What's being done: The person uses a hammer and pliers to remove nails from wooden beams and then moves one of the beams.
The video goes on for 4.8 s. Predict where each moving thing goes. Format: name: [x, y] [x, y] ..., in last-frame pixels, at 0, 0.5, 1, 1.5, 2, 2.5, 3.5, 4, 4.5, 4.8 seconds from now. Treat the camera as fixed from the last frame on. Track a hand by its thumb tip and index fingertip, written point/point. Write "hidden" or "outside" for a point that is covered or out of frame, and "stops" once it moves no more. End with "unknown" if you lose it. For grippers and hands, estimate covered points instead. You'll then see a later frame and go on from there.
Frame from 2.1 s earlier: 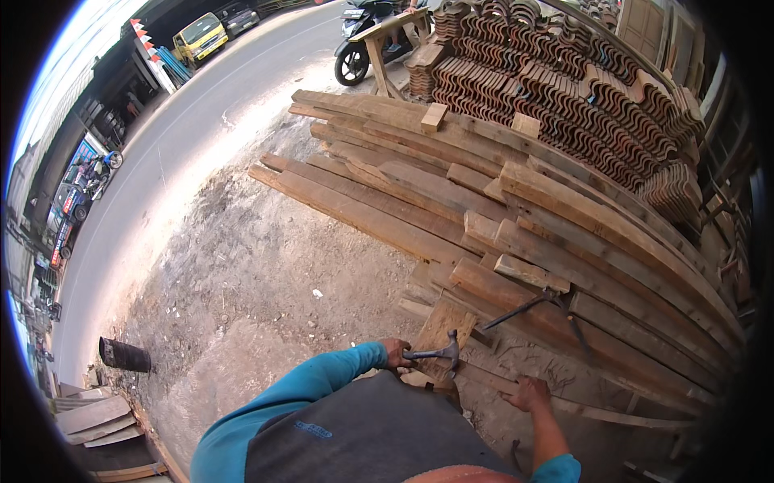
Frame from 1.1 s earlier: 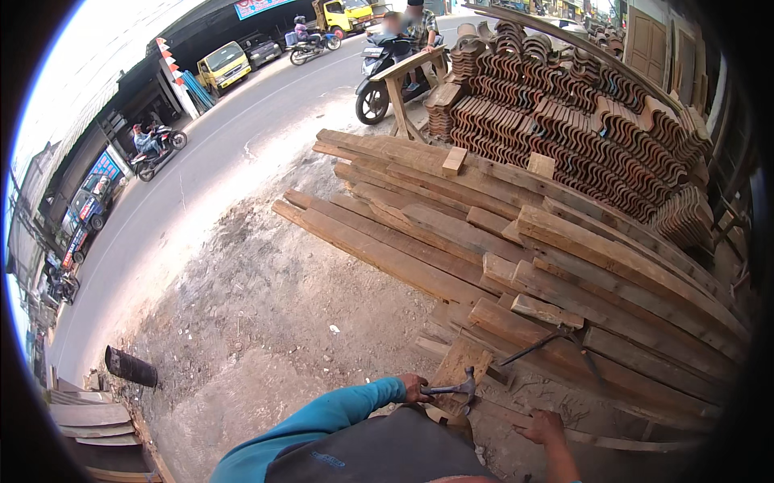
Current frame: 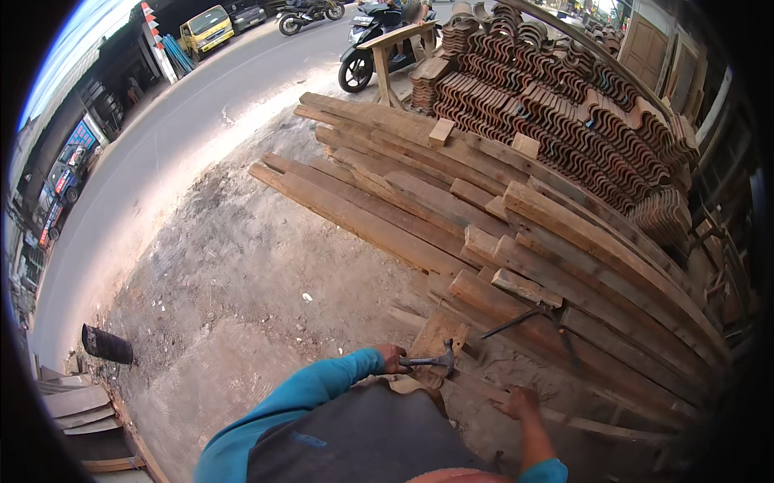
claw hammer with pipe handle: [420, 361] [419, 359] [408, 359] [413, 353] [399, 365] [393, 377] [396, 380] [401, 382] [402, 382] [407, 389]
left hand: [409, 372]/[402, 356] [409, 371]/[401, 357] [392, 363]/[373, 368] [402, 365]/[386, 354] [378, 377]/[381, 369] [377, 386]/[384, 378] [368, 402]/[373, 384] [383, 395]/[396, 385] [400, 400]/[404, 383] [412, 405]/[418, 398]

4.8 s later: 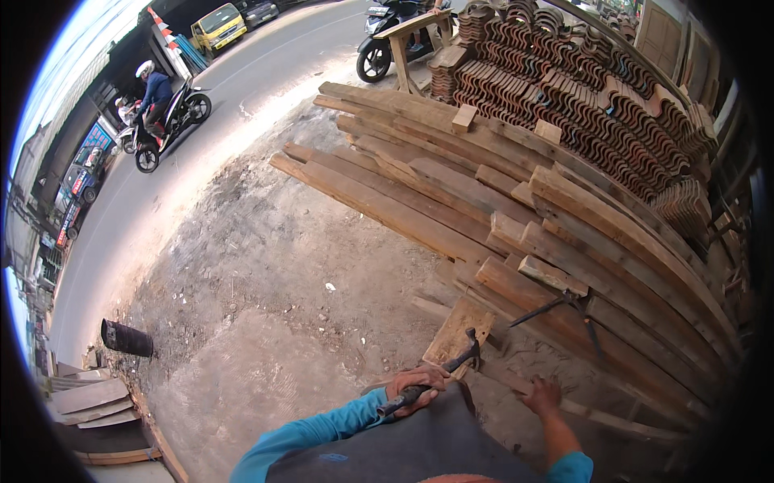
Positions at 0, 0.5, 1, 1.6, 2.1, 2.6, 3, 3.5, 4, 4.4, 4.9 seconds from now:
claw hammer with pipe handle: [433, 379] [502, 385] [494, 388] [459, 344] [454, 320] [469, 366] [466, 390] [475, 388] [485, 393] [480, 390] [475, 402]
left hand: [437, 395]/[443, 388] [515, 418]/[524, 410] [491, 425]/[509, 417] [473, 352]/[471, 354] [447, 290]/[448, 301] [489, 369]/[476, 372] [458, 418]/[467, 415] [466, 419]/[475, 416] [484, 430]/[491, 417] [468, 430]/[482, 419] [458, 430]/[470, 427]

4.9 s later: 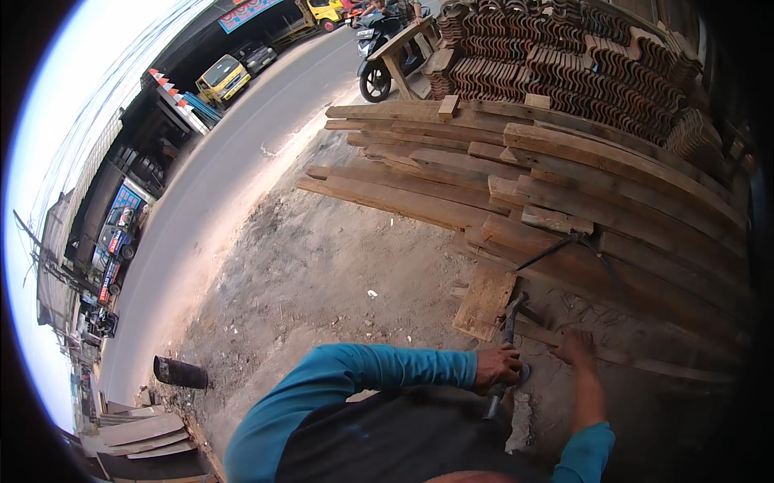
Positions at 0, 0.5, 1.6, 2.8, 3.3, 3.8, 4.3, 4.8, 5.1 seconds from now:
claw hammer with pipe handle: [504, 356] [520, 357] [538, 358] [535, 356] [543, 344] [549, 341] [539, 362] [531, 366] [540, 358]
long thin wooden slat: [608, 355] [608, 355] [608, 355] [612, 356] [618, 356] stops
left hand: [492, 389]/[503, 383] [519, 388]/[532, 384] [549, 391]/[552, 387] [569, 375]/[591, 345] [573, 368]/[587, 343] [489, 324]/[488, 299] [496, 334]/[499, 315] [483, 334]/[492, 319] [487, 328]/[493, 313]
right hand: [548, 352]/[564, 335] [552, 349]/[567, 333] [545, 407]/[564, 390] [564, 388]/[572, 378] [573, 375]/[577, 370] [570, 373]/[583, 357] [541, 390]/[553, 392] [542, 393]/[548, 389] [549, 393]/[558, 381]

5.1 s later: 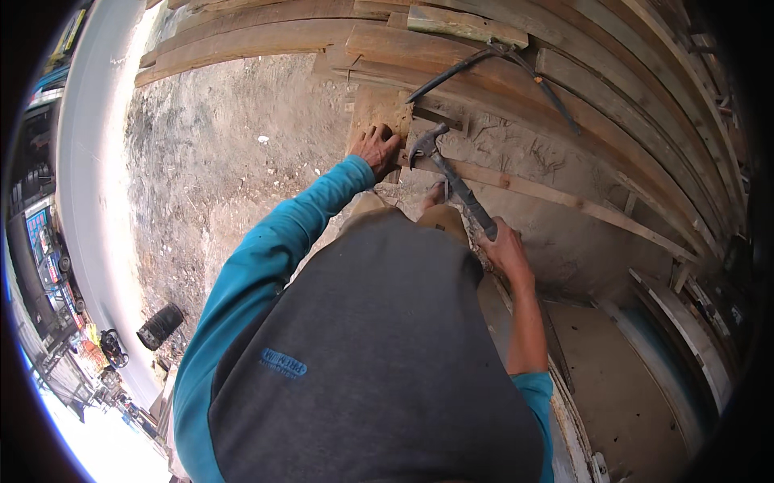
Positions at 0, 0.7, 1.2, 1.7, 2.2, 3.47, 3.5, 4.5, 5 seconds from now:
claw hammer with pipe handle: [464, 193] [462, 207] [428, 207] [329, 200] [339, 153] [402, 166] [409, 164] [348, 163] [430, 167]
left hand: [391, 162]/[394, 143] [406, 158]/[406, 134] [395, 155]/[398, 135] [411, 151]/[403, 138] [412, 154]/[414, 128] [389, 143]/[391, 120] [387, 142]/[391, 119] [402, 139]/[404, 114] [374, 137]/[370, 106]
right hand: [484, 238]/[492, 221] [495, 261]/[478, 223] [385, 242]/[405, 222] [296, 230]/[343, 209] [285, 138]/[326, 143] [375, 150]/[411, 156] [383, 146]/[418, 154] [361, 142]/[383, 154] [406, 152]/[436, 166]

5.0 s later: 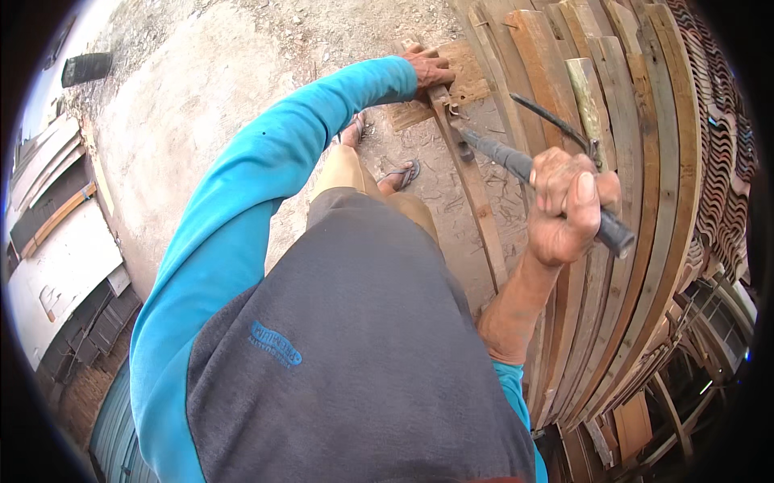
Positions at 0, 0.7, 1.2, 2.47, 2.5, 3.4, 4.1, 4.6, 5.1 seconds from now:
claw hammer with pipe handle: [522, 167] [575, 316] [527, 386] [553, 405] [558, 405] [571, 334] stops
long metal pincers: [580, 145] [580, 145] [580, 145] [580, 145] [580, 145] [551, 123] [596, 264] [583, 286] [571, 294]
long thin wooden slat: [484, 217] [484, 217] [484, 217] [479, 250] [480, 249] [473, 289] stops
left hand: [417, 83]/[446, 61] [408, 92]/[433, 76] [432, 265]/[463, 257] [450, 185]/[474, 168] [450, 187]/[475, 169] [530, 169]/[525, 155] [548, 294]/[548, 286] [571, 271]/[590, 257] [572, 264]/[577, 242]
right hand: [526, 132]/[521, 170] [614, 373]/[592, 370] [517, 425]/[497, 416] [550, 435]/[539, 427] [552, 440]/[541, 431] [562, 360]/[548, 351] [551, 381]/[543, 376] [578, 367]/[578, 366] [568, 355]/[572, 359]

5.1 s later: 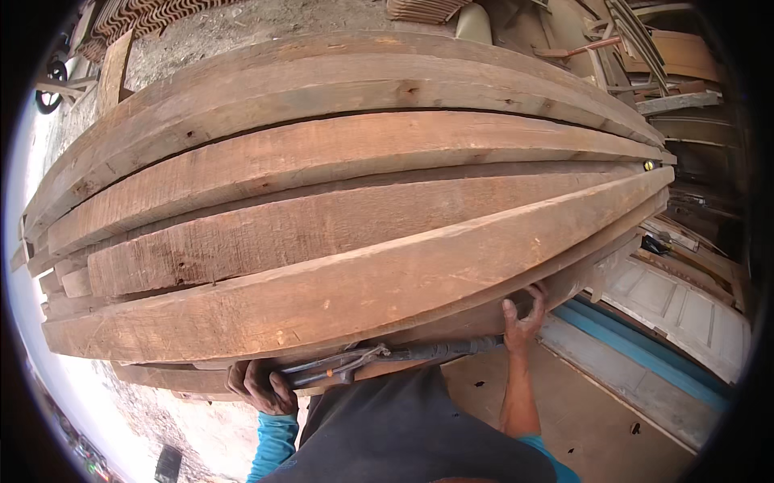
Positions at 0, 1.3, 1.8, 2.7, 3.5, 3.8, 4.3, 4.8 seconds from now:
long metal pincers: [333, 365] [316, 354] [322, 360] stops
chisel with yellow and black handle: [651, 165] [651, 165] hidden hidden hidden [648, 158] [665, 147] [590, 318]
left hand: [278, 373]/[257, 357] [264, 368]/[245, 349] [391, 404]/[355, 394] [400, 383]/[397, 385] [403, 357]/[395, 360] [409, 366]/[401, 368] [407, 358]/[399, 358] [483, 363]/[457, 349]
right hand: [508, 302]/[529, 285] [503, 299]/[522, 288] [667, 194]/[672, 191] [643, 158]/[648, 154] [634, 151]/[634, 143] [644, 153]/[646, 152] [659, 139]/[664, 137] [607, 305]/[607, 295]

